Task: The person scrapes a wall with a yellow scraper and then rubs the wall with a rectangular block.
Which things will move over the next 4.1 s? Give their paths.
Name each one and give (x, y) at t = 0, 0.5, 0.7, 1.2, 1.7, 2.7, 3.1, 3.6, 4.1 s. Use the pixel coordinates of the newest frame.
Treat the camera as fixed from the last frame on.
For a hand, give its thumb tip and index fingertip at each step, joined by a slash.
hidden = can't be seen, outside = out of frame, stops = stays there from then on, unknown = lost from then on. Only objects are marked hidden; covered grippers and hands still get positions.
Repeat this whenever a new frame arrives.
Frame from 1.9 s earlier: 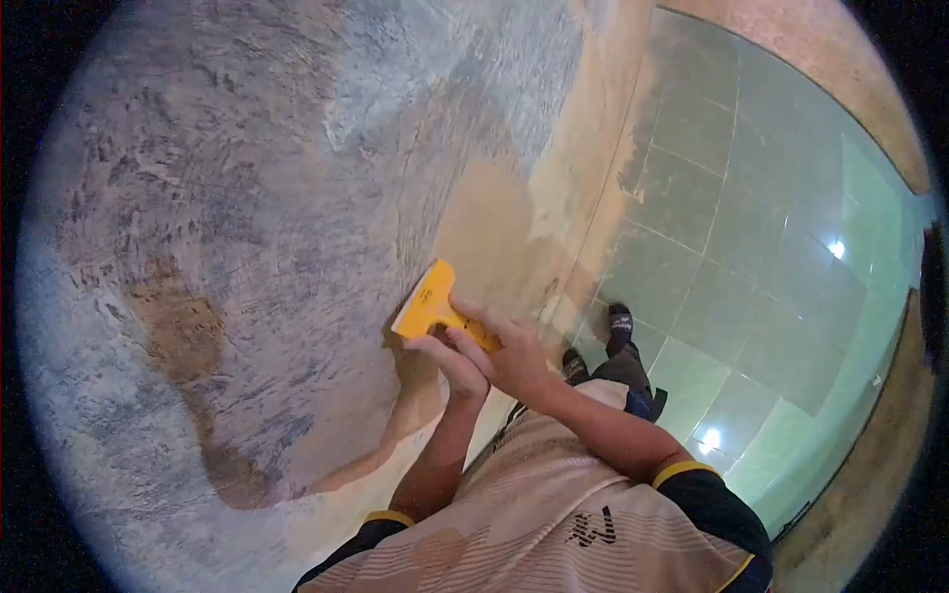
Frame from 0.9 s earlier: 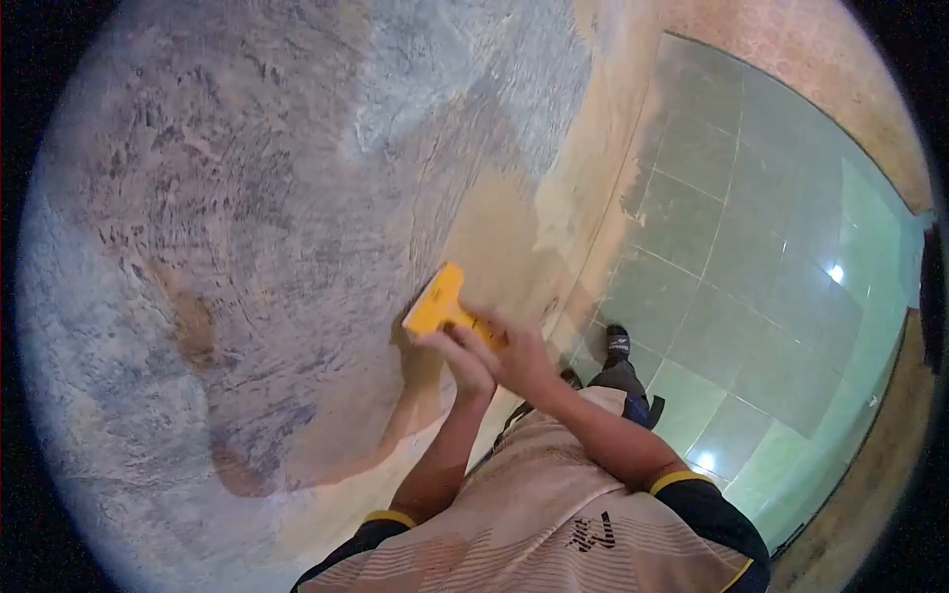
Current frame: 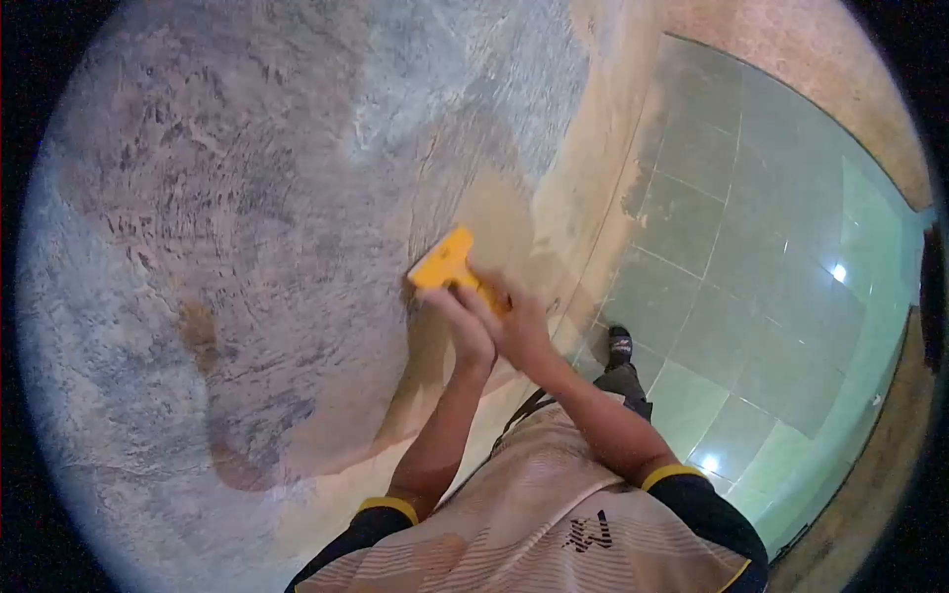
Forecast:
yellow scraper: (452, 267) (447, 282) (454, 271) (465, 238) (464, 252) (471, 225) (462, 244) (475, 215) (469, 223)
left hand: (427, 286)/(459, 275) (414, 308)/(454, 280) (436, 277)/(463, 269) (427, 254)/(464, 248) (433, 278)/(470, 262) (449, 232)/(459, 235) (430, 251)/(463, 239) (439, 229)/(473, 231) (436, 233)/(486, 222)
right hand: (465, 298)/(476, 271) (466, 298)/(473, 269) (472, 293)/(481, 266) (476, 260)/(485, 235) (484, 277)/(491, 248) (485, 251)/(494, 227) (478, 268)/(485, 243) (487, 240)/(495, 222) (482, 248)/(489, 230)

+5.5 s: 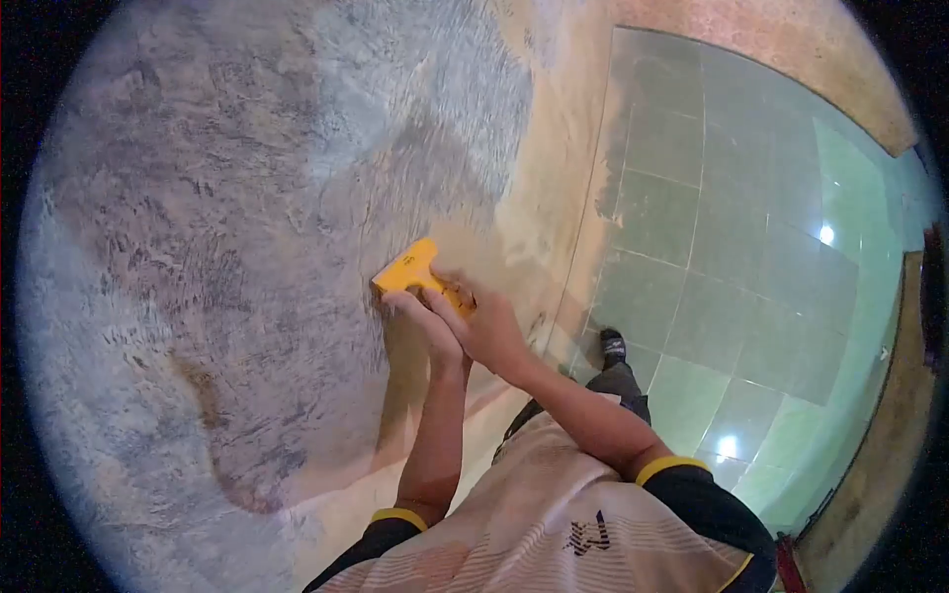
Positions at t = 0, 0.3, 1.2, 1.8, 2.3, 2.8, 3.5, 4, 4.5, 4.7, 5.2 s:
yellow scraper: (418, 274) (414, 277) (401, 313) (396, 320) (408, 316) (409, 315) (406, 314) (407, 305) (402, 311) (410, 304) (410, 296)
left hand: (399, 288)/(415, 287) (383, 306)/(419, 292) (367, 326)/(404, 306) (368, 316)/(412, 295) (395, 349)/(416, 337) (389, 337)/(423, 320) (398, 330)/(421, 321) (395, 312)/(425, 302) (401, 327)/(403, 309) (397, 336)/(399, 315) (374, 312)/(427, 301)
right hand: (430, 311)/(440, 285) (426, 313)/(436, 288) (414, 339)/(422, 312) (416, 337)/(423, 311) (422, 350)/(430, 324) (420, 350)/(427, 324) (416, 346)/(424, 320) (416, 334)/(422, 310) (417, 335)/(425, 309) (423, 333)/(431, 307) (425, 319)/(432, 296)

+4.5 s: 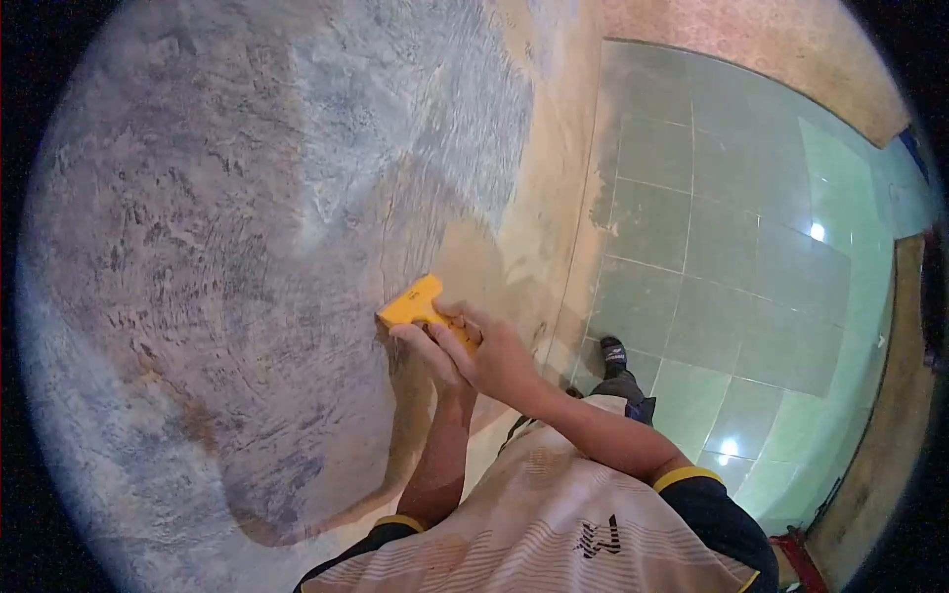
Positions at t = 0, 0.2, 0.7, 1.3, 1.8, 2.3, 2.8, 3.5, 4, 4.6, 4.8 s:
yellow scraper: (423, 308) (429, 302) (430, 293) (428, 309) (440, 276) (433, 290) (435, 278) (474, 251) (602, 394) (672, 391) (741, 338)
rectangular sanding block: hidden hidden hidden hidden hidden hidden hidden (511, 342) (590, 444) (661, 448) (738, 402)
left hand: (420, 326)/(422, 306) (415, 336)/(417, 314) (395, 309)/(445, 300) (409, 313)/(448, 305) (408, 299)/(442, 295) (415, 305)/(455, 286) (405, 301)/(443, 288) (455, 262)/(484, 267) (550, 409)/(567, 406) (650, 447)/(644, 432) (717, 394)/(713, 385)
right hand: (441, 330)/(447, 306) (446, 328)/(452, 303) (447, 315)/(452, 293) (448, 321)/(451, 297) (457, 307)/(461, 286) (451, 309)/(455, 288) (456, 304)/(458, 280) (485, 273)/(492, 253) (583, 426)/(599, 433) (657, 445)/(684, 430) (731, 397)/(752, 380)

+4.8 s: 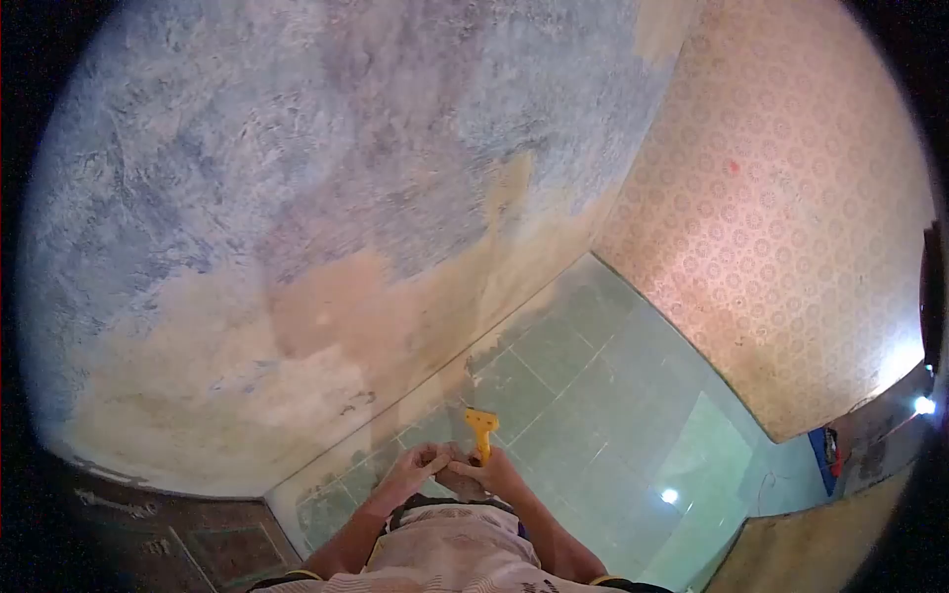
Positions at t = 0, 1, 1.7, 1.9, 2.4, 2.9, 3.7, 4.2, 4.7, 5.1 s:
yellow scraper: (482, 430) (551, 323) (499, 271) (508, 263) (491, 268) (483, 283) (431, 241) (413, 255) (398, 260) (385, 267)
rectangular sanding block: (458, 477) (512, 335) (352, 232) (345, 235) (371, 216) (312, 270) (359, 320) (440, 284) (435, 275) (425, 277)
left hand: (444, 456)/(446, 454) (523, 308)/(511, 313) (362, 234)/(341, 228) (352, 232)/(330, 228) (382, 227)/(373, 209) (331, 263)/(312, 256) (354, 320)/(354, 324) (407, 281)/(416, 279) (397, 272)/(411, 267) (388, 274)/(405, 271)
right hand: (453, 465)/(478, 469) (537, 344)/(552, 355) (507, 285)/(521, 281) (518, 274)/(531, 270) (501, 277)/(512, 269) (491, 293)/(501, 286) (444, 240)/(440, 250) (423, 247)/(429, 262) (405, 252)/(419, 264) (392, 258)/(406, 269)

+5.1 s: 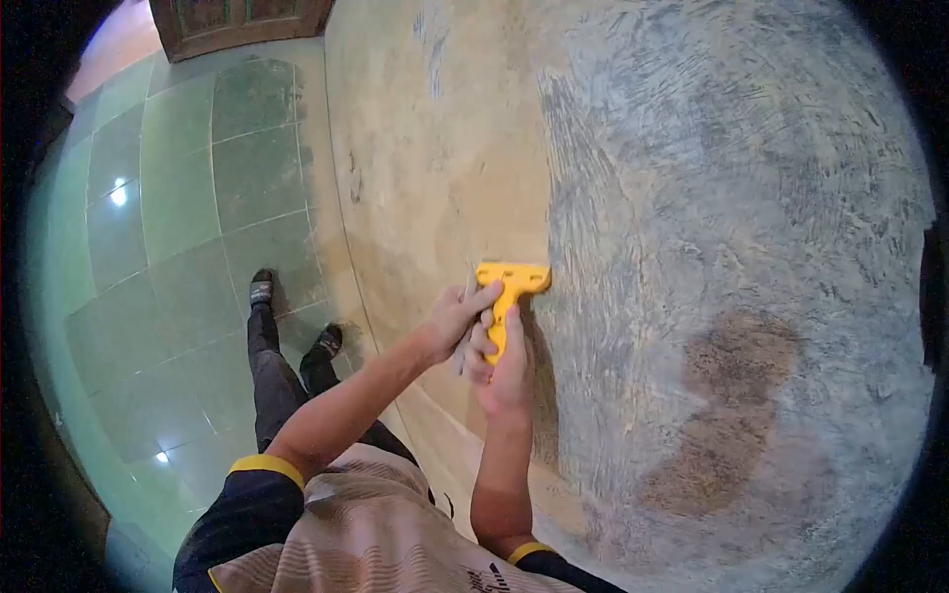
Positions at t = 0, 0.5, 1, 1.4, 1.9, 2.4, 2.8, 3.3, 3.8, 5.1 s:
yellow scraper: (507, 292) (502, 300) (503, 298) (503, 296) (521, 301) (534, 296) (533, 298) (529, 283) (530, 296) (548, 325)
rectangular sanding block: (461, 353) (461, 298) (467, 298) (468, 294) (486, 301) (496, 292) (495, 296) (496, 280) (495, 297) (512, 321)
left hand: (492, 291)/(485, 324) (490, 288)/(478, 318) (508, 291)/(487, 319) (509, 291)/(485, 318) (532, 298)/(520, 321) (539, 300)/(524, 326) (539, 290)/(527, 325) (535, 278)/(519, 312) (534, 278)/(519, 315) (553, 311)/(537, 336)
right hand: (517, 311)/(488, 330) (504, 310)/(476, 332) (513, 313)/(487, 336) (509, 313)/(482, 333) (535, 325)/(503, 344) (544, 321)/(514, 338) (542, 325)/(515, 338) (536, 313)/(512, 323) (537, 317)/(514, 331) (555, 345)/(532, 355)

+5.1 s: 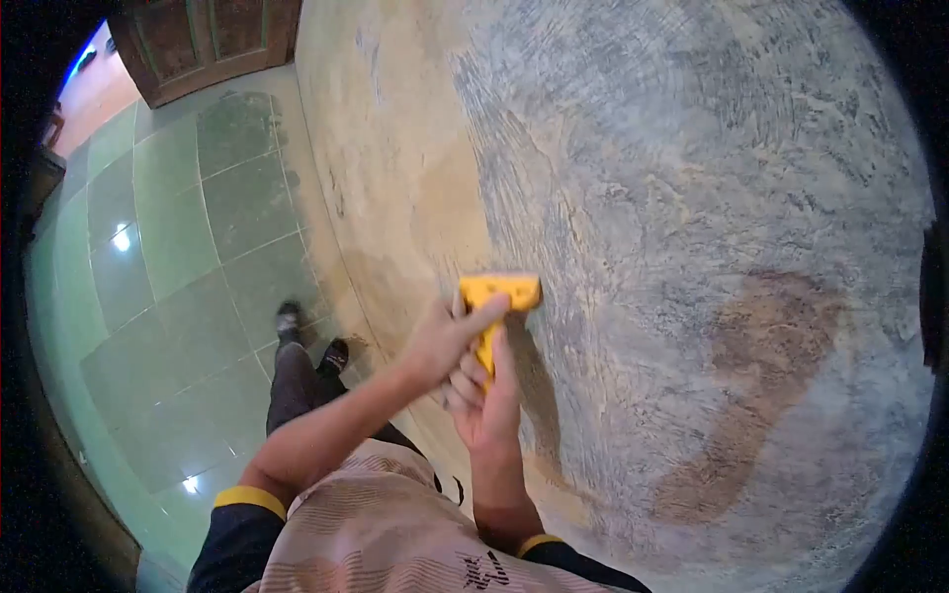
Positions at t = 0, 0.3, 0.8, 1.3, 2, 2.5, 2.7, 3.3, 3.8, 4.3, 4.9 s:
yellow scraper: (494, 304) (484, 260) (497, 299) (493, 273) (488, 238) (483, 236) (487, 248) (479, 246) (453, 153) (469, 200) (473, 168)
rectangular sanding block: (457, 304) (446, 259) (460, 302) (456, 275) (449, 239) (446, 240) (449, 249) (445, 249) (416, 161) (432, 201) (430, 172)
left hand: (495, 289)/(488, 318) (495, 256)/(490, 296) (501, 284)/(495, 309) (502, 256)/(491, 300) (493, 217)/(487, 268) (490, 232)/(484, 278) (493, 238)/(482, 283) (483, 220)/(480, 261) (459, 154)/(459, 207) (475, 178)/(467, 228) (479, 155)/(480, 213)
right hand: (504, 324)/(478, 337) (497, 296)/(472, 313) (506, 316)/(466, 313) (510, 289)/(469, 301) (502, 261)/(469, 267) (498, 266)/(462, 270) (498, 271)/(466, 281) (495, 260)/(461, 264) (475, 186)/(443, 193) (485, 220)/(448, 231) (492, 201)/(455, 216)

